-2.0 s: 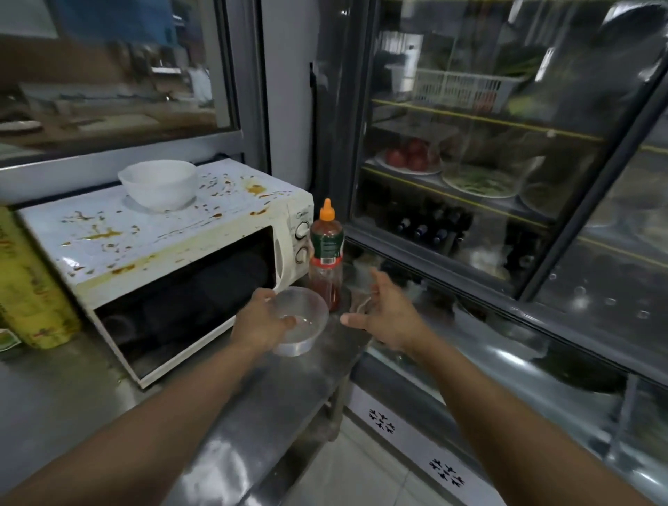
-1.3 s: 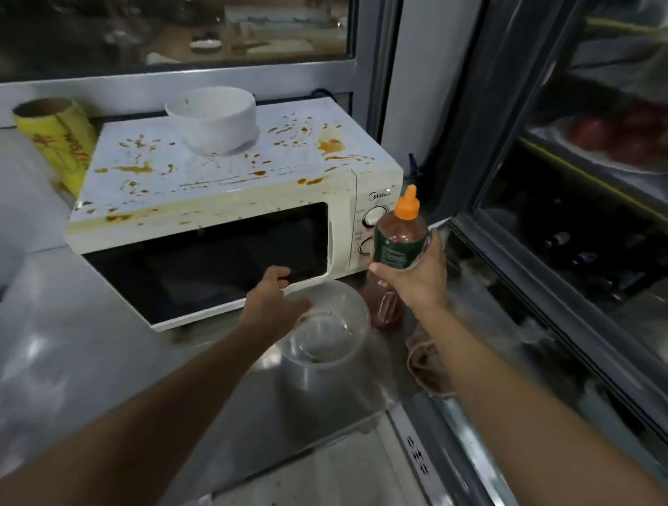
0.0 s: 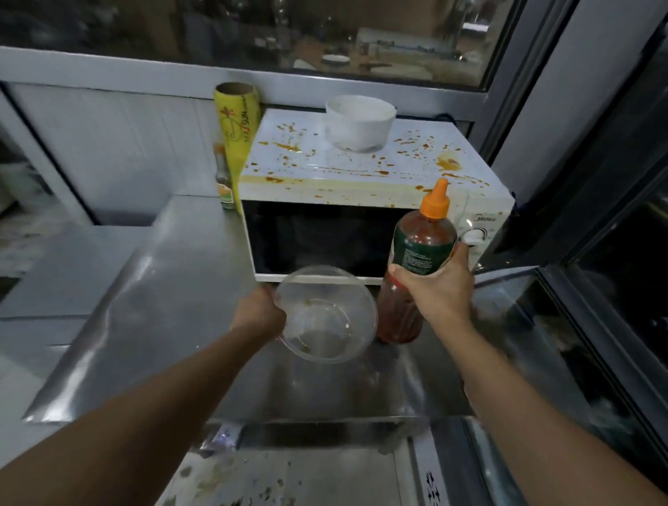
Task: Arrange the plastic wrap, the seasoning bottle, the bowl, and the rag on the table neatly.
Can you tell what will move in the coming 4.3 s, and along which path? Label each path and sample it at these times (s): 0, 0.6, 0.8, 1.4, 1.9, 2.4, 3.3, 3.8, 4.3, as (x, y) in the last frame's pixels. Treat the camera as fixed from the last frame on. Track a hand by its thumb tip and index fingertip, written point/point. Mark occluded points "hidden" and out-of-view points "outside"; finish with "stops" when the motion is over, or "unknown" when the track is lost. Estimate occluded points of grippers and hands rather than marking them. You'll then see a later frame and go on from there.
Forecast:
red sauce bottle with orange cap: (417, 266) (146, 271) (27, 285) outside (52, 156) (86, 141) (164, 146) (171, 148) (172, 130)
clear plastic bowl: (324, 314) (67, 334) outside outside outside (50, 184) (115, 192) (123, 199) (154, 214)
left hand: (271, 312)/(274, 299) outside outside outside outside outside (68, 174)/(73, 171) (82, 181)/(83, 175) (112, 191)/(116, 188)
right hand: (391, 267)/(436, 241) (102, 271)/(178, 226) outside/(68, 234) outside/(1, 158) (22, 149)/(79, 123) (73, 137)/(114, 121) (153, 144)/(184, 135) (156, 148)/(189, 137) (162, 156)/(201, 145)

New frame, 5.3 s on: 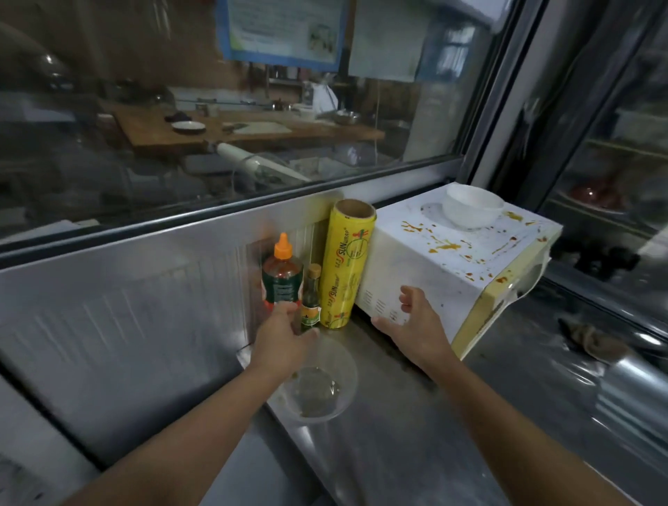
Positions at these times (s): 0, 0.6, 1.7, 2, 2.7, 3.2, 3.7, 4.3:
white bowl: (472, 206) (472, 206) (475, 203) (465, 198) (368, 287) (311, 368) (304, 381) (309, 379)
left hand: (316, 328)/(302, 308) (423, 253)/(404, 233) (462, 227)/(447, 196) (455, 227)/(434, 189) (346, 317)/(328, 266) (273, 399)/(257, 353) (286, 409)/(269, 367) (301, 428)/(280, 381)
right hand: (372, 316)/(402, 283) (479, 241)/(516, 216) (484, 203)/(491, 196) (479, 208)/(484, 191) (397, 292)/(393, 273) (342, 365)/(337, 342) (331, 377)/(336, 353) (344, 386)/(351, 366)

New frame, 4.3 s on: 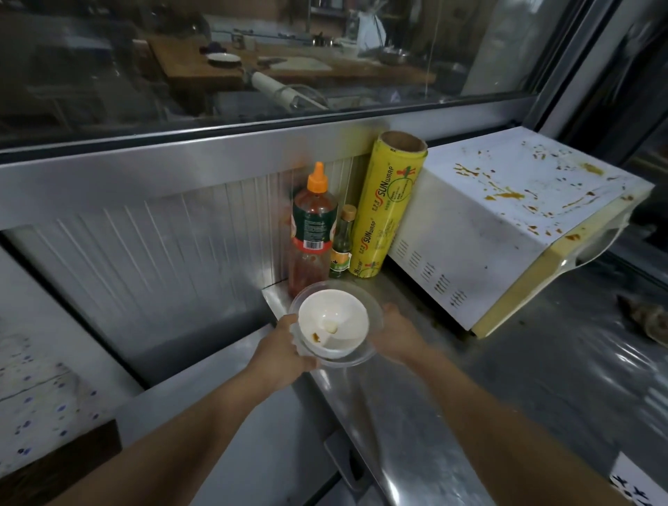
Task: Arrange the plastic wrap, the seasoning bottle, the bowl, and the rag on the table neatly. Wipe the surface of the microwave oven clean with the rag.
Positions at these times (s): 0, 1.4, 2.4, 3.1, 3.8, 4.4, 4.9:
brown rag: (649, 318) (649, 318) (649, 318) (651, 327) (635, 331) outside outside
left hand: (323, 368)/(304, 320) outside/(621, 461) outside outside/(650, 306) (661, 329)/(635, 312) outside outside
right hand: (371, 334)/(379, 316) outside outside outside (663, 300)/outside outside outside

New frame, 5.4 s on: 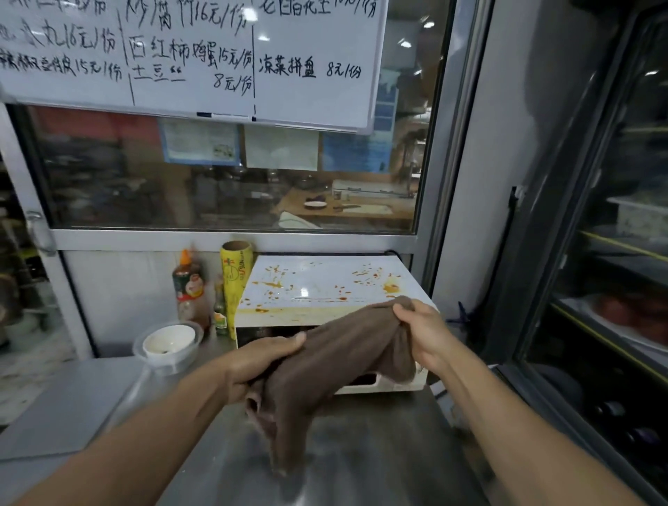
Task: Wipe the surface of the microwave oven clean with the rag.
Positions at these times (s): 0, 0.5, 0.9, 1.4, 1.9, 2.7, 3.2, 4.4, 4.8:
brown rag: (329, 365) (371, 351) (385, 354) (375, 348) (355, 308) (390, 318) (405, 305) (373, 271) (355, 281)
left hand: (316, 339)/(320, 349) (299, 347)/(278, 317) (325, 354)/(330, 350) (303, 320)/(303, 330) (353, 287)/(350, 281) (365, 305)/(365, 287) (351, 285)/(350, 269) (324, 280)/(323, 267) (311, 279)/(305, 267)
right hand: (392, 306)/(384, 302) (433, 307)/(435, 303) (433, 310)/(429, 285) (428, 323)/(437, 330) (371, 278)/(354, 273) (408, 296)/(401, 286) (388, 290)/(398, 279) (362, 260)/(353, 254) (347, 278)/(332, 267)

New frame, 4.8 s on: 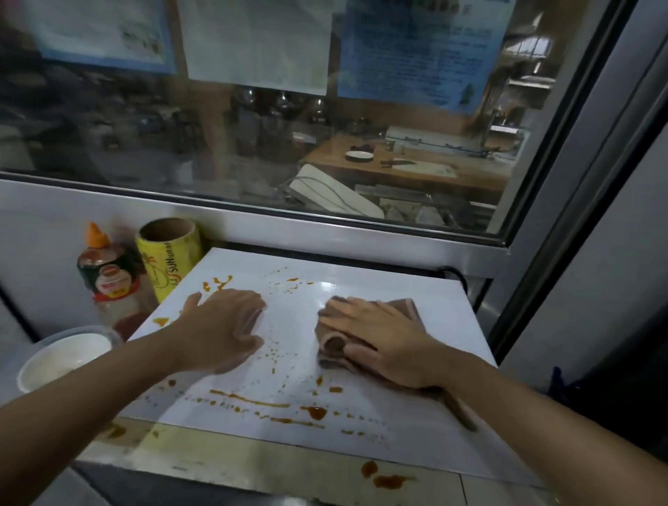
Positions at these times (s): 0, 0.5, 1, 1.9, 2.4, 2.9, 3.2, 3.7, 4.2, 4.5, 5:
brown rag: (365, 336) (277, 317) (222, 317) (150, 386) (238, 446) (411, 464) (313, 396) (333, 349) (476, 486) (406, 475) (476, 499)
left hand: (270, 331)/(271, 296) (206, 320)/(204, 276) (160, 349)/(159, 296) (56, 499)/(59, 351) (75, 497)/(92, 383) (205, 425)/(216, 374) (209, 410)/(207, 366) (214, 391)/(217, 351) (272, 457)/(270, 401) (276, 486)/(268, 414) (178, 482)/(192, 414)
right hand: (343, 341)/(320, 308) (252, 324)/(229, 298) (199, 318)/(177, 297) (88, 380)/(87, 339) (168, 432)/(216, 355) (357, 433)/(375, 363) (261, 381)/(267, 335) (288, 333)/(290, 305) outside/(450, 422) (342, 500)/(355, 424) (415, 501)/(422, 432)

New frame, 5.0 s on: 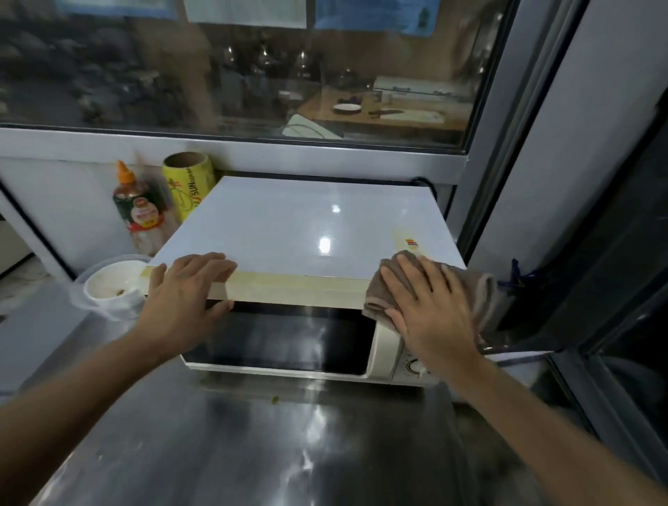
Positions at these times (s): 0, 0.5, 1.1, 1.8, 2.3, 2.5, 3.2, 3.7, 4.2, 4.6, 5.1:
brown rag: (426, 297) (328, 286) (182, 274) (306, 302) (209, 312) (219, 304) (429, 281) (427, 196) (412, 228) (389, 229) (412, 186)
left hand: (231, 303)/(233, 265) (161, 313)/(169, 264) (115, 315)/(105, 254) (155, 318)/(164, 262) (192, 309)/(213, 294) (216, 279)/(219, 291) (414, 256)/(388, 273) (376, 184)/(392, 178) (370, 212)/(383, 209) (324, 198)/(335, 181) (321, 199)/(328, 185)
right hand: (387, 303)/(391, 267) (301, 296)/(292, 260) (147, 282)/(146, 275) (328, 322)/(273, 280) (228, 315)/(229, 218) (237, 297)/(211, 203) (440, 227)/(462, 217) (459, 204)/(455, 192) (432, 208)/(420, 209) (399, 243)/(381, 223) (418, 185)/(415, 182)

